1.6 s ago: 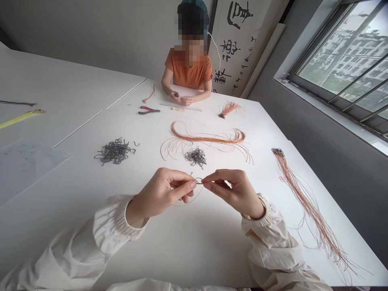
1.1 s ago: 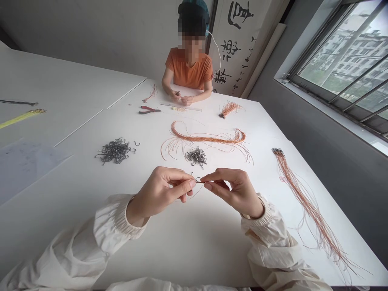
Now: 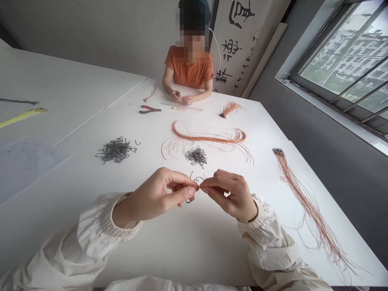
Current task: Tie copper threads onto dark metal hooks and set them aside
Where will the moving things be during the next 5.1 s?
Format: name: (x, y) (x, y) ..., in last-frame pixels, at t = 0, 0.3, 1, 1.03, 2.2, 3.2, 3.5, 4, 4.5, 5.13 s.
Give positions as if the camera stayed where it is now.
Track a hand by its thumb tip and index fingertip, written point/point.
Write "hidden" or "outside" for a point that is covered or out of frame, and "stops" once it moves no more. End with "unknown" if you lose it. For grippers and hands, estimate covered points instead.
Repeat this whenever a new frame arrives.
dark metal hook: (192, 196) (191, 194) (191, 172) (191, 171) (194, 179) (196, 179) (195, 178) (193, 174) (192, 185) (195, 178)
copper thread: (198, 196) (197, 200) (199, 213) (198, 213) (193, 207) (200, 202) (199, 191) (198, 183) (196, 203) (196, 189)
left hand: (198, 191)/(200, 199) (198, 188)/(195, 199) (190, 175)/(190, 184) (190, 173)/(189, 182) (191, 180)/(192, 188) (193, 182)/(193, 191) (192, 181)/(192, 189) (191, 177)/(191, 185) (194, 183)/(195, 192) (192, 182)/(192, 191)
right hand: (207, 189)/(202, 192) (206, 188)/(200, 191) (203, 179)/(204, 179) (202, 179)/(203, 179) (198, 180)/(199, 182) (203, 182)/(202, 183) (206, 179)/(204, 180) (206, 180)/(203, 179) (200, 184)/(198, 186) (202, 188)/(197, 187)

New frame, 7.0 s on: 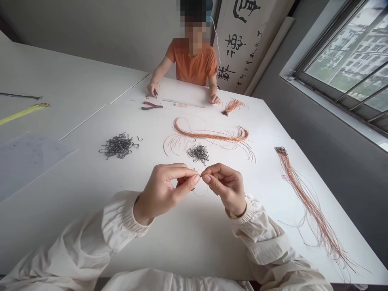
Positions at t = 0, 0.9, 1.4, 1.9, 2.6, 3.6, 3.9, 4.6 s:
dark metal hook: (199, 177) (201, 186) (198, 176) (198, 174) (196, 171) (196, 180) (196, 166) (200, 187)
copper thread: (199, 196) (209, 201) (202, 201) (200, 181) (200, 180) (200, 178) (198, 178) (204, 191)
left hand: (198, 179)/(199, 187) (201, 187)/(201, 197) (197, 179)/(199, 184) (196, 176)/(197, 184) (194, 175)/(195, 182) (197, 177)/(198, 185) (193, 170)/(193, 178) (199, 187)/(199, 196)

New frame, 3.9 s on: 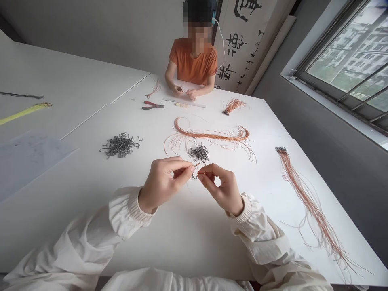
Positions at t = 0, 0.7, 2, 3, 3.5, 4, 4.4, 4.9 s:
dark metal hook: (196, 166) (200, 186) (199, 176) (200, 181) (199, 180) (197, 178) (196, 184) (194, 181)
copper thread: (198, 177) (204, 191) (200, 179) (201, 179) (201, 176) (202, 178) (195, 187) (192, 212)
left hand: (194, 170)/(193, 177) (199, 186)/(199, 195) (197, 176)/(197, 184) (199, 181)/(197, 190) (198, 179)/(199, 186) (197, 172)/(197, 185) (201, 177)/(194, 193) (199, 175)/(194, 188)

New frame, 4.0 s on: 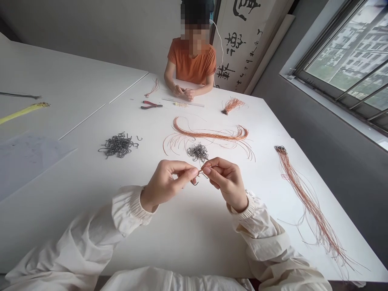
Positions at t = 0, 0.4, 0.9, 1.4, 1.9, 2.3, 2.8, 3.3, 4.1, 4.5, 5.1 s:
dark metal hook: (197, 176) (195, 183) (194, 180) (190, 175) (190, 176) (190, 176) (189, 175) (190, 173) (189, 177) (188, 179) (191, 181)
copper thread: (202, 176) (195, 186) (192, 210) (196, 198) (197, 191) (202, 164) (209, 160) (230, 153) (262, 157) (264, 162) (214, 211)
left hand: (197, 171)/(197, 183) (200, 175)/(194, 191) (198, 173)/(194, 187) (197, 168)/(192, 181) (196, 170)/(196, 179) (197, 169)/(196, 180) (195, 169)/(195, 177) (196, 168)/(197, 176) (197, 169)/(196, 179) (196, 171)/(194, 185) (200, 174)/(192, 188)
right hand: (206, 169)/(205, 172) (203, 176)/(203, 179) (205, 172)/(202, 176) (216, 159)/(213, 162) (217, 161)/(214, 163) (234, 152)/(233, 154) (260, 142)/(257, 145) (296, 137)/(293, 141) (350, 150)/(352, 152) (355, 154)/(354, 154) (211, 176)/(203, 174)

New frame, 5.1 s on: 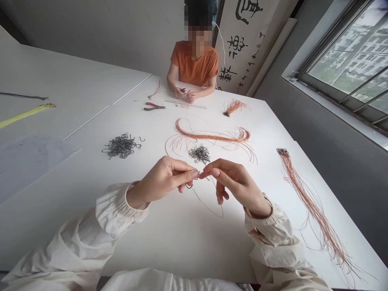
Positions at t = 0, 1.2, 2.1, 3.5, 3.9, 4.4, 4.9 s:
dark metal hook: (191, 181) (197, 176) (200, 173) (203, 176) stops
copper thread: (213, 212) (205, 224) (203, 178) (196, 190) (197, 190) (196, 188) (196, 192)
left hand: (200, 175)/(192, 188) (198, 176)/(202, 179) (198, 175)/(199, 182) (195, 177)/(206, 177) (198, 180)/(209, 177) (197, 177)/(208, 176) (194, 177)/(204, 178)
right hand: (211, 176)/(203, 174) (208, 176)/(205, 180) (212, 173)/(216, 177) (211, 179)/(212, 182) (207, 178)/(210, 183) (209, 179)/(211, 183) (210, 183)/(212, 186)

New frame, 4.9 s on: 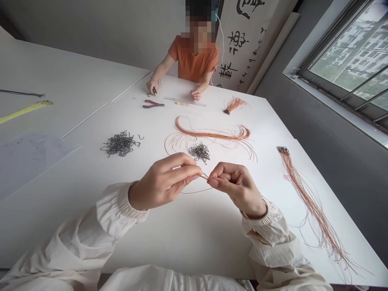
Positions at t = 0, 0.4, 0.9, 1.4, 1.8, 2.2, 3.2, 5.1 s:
dark metal hook: (206, 177) (203, 176) (206, 175) (205, 173) (206, 176) (206, 179) (206, 178) (285, 148)
copper thread: (196, 192) (197, 193) (198, 189) (196, 188) (195, 192) (195, 194) (198, 192) (294, 166)
left hand: (195, 176)/(205, 177) (197, 180)/(207, 176) (196, 179)/(208, 176) (196, 175)/(206, 174) (197, 173)/(206, 175) (197, 176)/(207, 179) (190, 173)/(202, 176) (205, 182)/(208, 186)
right hand: (211, 182)/(213, 185) (206, 180)/(208, 184) (207, 177)/(209, 184) (210, 178)/(206, 179) (211, 180)/(209, 182) (212, 181)/(206, 181) (216, 184)/(211, 182) (290, 140)/(292, 145)

